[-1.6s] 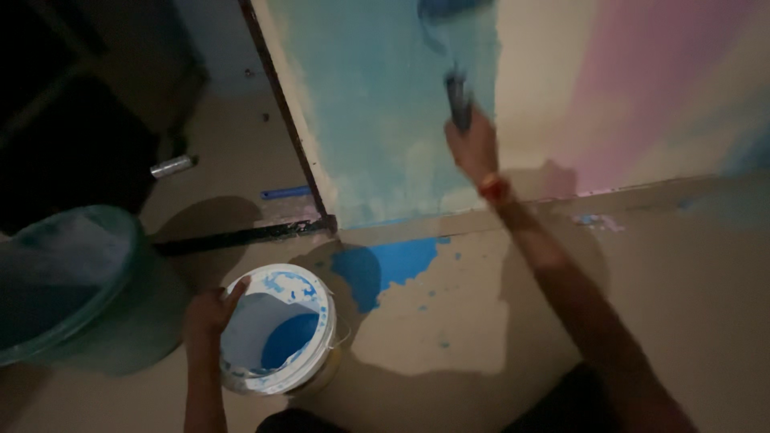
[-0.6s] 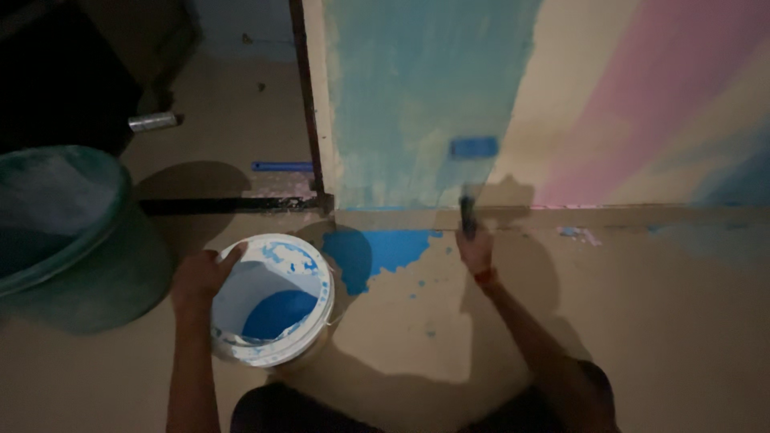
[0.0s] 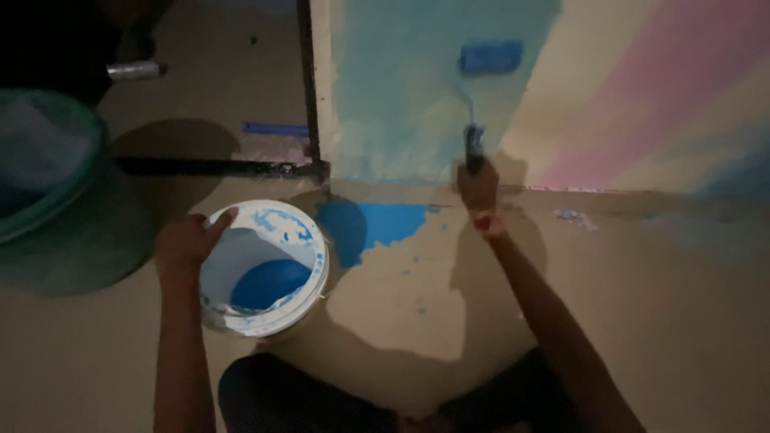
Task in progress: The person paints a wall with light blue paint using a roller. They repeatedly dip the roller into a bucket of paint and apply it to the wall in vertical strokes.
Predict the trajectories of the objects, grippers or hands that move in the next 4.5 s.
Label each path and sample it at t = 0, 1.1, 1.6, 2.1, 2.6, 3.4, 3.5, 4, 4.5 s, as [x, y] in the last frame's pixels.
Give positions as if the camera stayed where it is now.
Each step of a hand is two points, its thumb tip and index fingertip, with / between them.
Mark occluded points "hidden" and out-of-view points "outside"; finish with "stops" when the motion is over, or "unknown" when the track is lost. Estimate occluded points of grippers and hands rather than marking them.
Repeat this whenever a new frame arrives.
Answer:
small paint roller with black handle: [474, 127] [455, 46] [491, 77] [457, 45] outside [464, 228] [463, 246] [462, 262] [467, 245]
white paint bucket: [263, 269] [271, 263] [275, 261] [274, 262] [269, 262] [247, 271] [238, 274] [222, 282] [249, 271]
left hand: [236, 209]/[206, 225] [240, 201]/[216, 220] [243, 199]/[218, 225] [241, 202]/[216, 224] [240, 203]/[215, 219] [220, 209]/[198, 236] [214, 212]/[192, 241] [199, 215]/[174, 254] [226, 209]/[192, 219]
right hand: [460, 158]/[466, 161] [460, 93]/[451, 99] [498, 115]/[492, 113] [444, 92]/[463, 79] [440, 32]/outside [463, 255]/[472, 251] [462, 277]/[470, 272] [457, 287]/[464, 282] [461, 265]/[472, 264]

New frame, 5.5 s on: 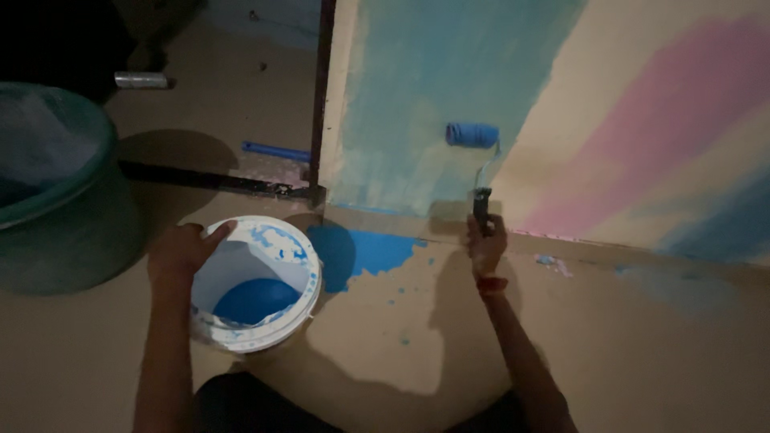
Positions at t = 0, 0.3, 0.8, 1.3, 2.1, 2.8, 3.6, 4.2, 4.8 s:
small paint roller with black handle: [482, 190] [452, 239] [349, 246] [275, 272] [277, 266] [331, 255] [343, 263] [351, 267] [354, 272]
white paint bucket: [256, 285] [262, 280] [275, 275] [275, 279] [275, 275] [268, 275] [261, 278] stops
left hand: [231, 224]/[205, 243] [237, 223]/[208, 244] [247, 220]/[216, 242] [248, 220]/[217, 237] [248, 219]/[216, 238] [240, 218]/[209, 236] [233, 221]/[204, 238] stops
right hand: [470, 214]/[476, 217] [450, 267]/[451, 268] [379, 262]/[379, 236] [278, 259]/[280, 257] [295, 257]/[300, 248] [368, 263]/[360, 242] [387, 273]/[378, 248] [392, 279]/[383, 257] [398, 284]/[391, 262]

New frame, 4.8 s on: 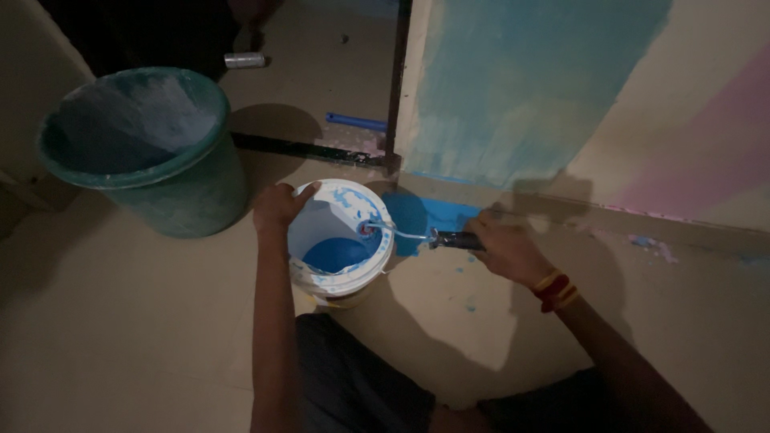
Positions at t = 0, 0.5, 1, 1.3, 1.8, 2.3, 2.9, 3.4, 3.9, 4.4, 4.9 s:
small paint roller with black handle: [427, 237] [432, 238] [425, 237] [407, 243] [379, 239] [401, 242] [422, 252] [431, 255] [413, 245] [430, 250] [425, 244]
left hand: [317, 185]/[295, 205] [318, 184]/[294, 202] [318, 183]/[296, 202] [318, 184]/[295, 204] [294, 174]/[289, 188] [299, 174]/[295, 193] [302, 171]/[296, 195] stops
right hand: [471, 251]/[465, 230] [477, 258]/[467, 234] [465, 261]/[462, 236] [440, 272]/[440, 254] [408, 270]/[407, 235] [433, 278]/[428, 239] [449, 288]/[451, 255] [459, 292]/[463, 260] [434, 279]/[436, 248] [460, 287]/[462, 254] [449, 282]/[451, 247]

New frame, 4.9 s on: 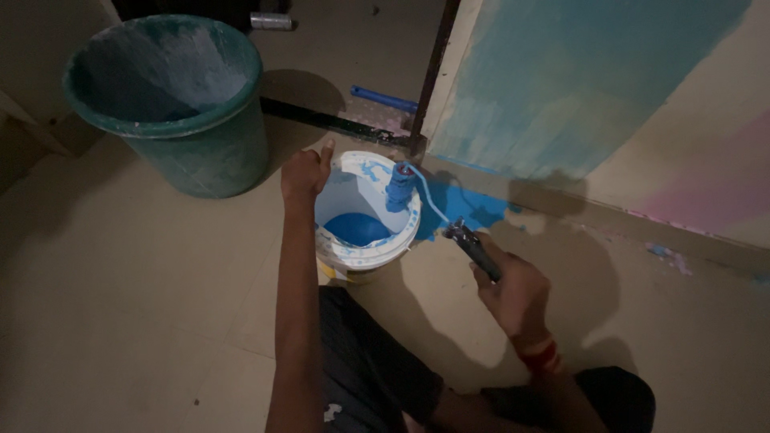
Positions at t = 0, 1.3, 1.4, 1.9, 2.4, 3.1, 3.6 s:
small paint roller with black handle: [452, 227] [434, 245] [434, 244] [434, 255] [433, 255] [454, 230] [490, 218]
white paint bucket: [367, 213] [345, 217] stops
left hand: [328, 141]/[316, 170] [310, 144]/[300, 170] stops
right hand: [473, 269]/[479, 234] [455, 283]/[458, 251] [456, 286]/[459, 253] [454, 295]/[458, 263] [450, 293]/[457, 262] [470, 278]/[466, 256] [498, 249]/[496, 247]

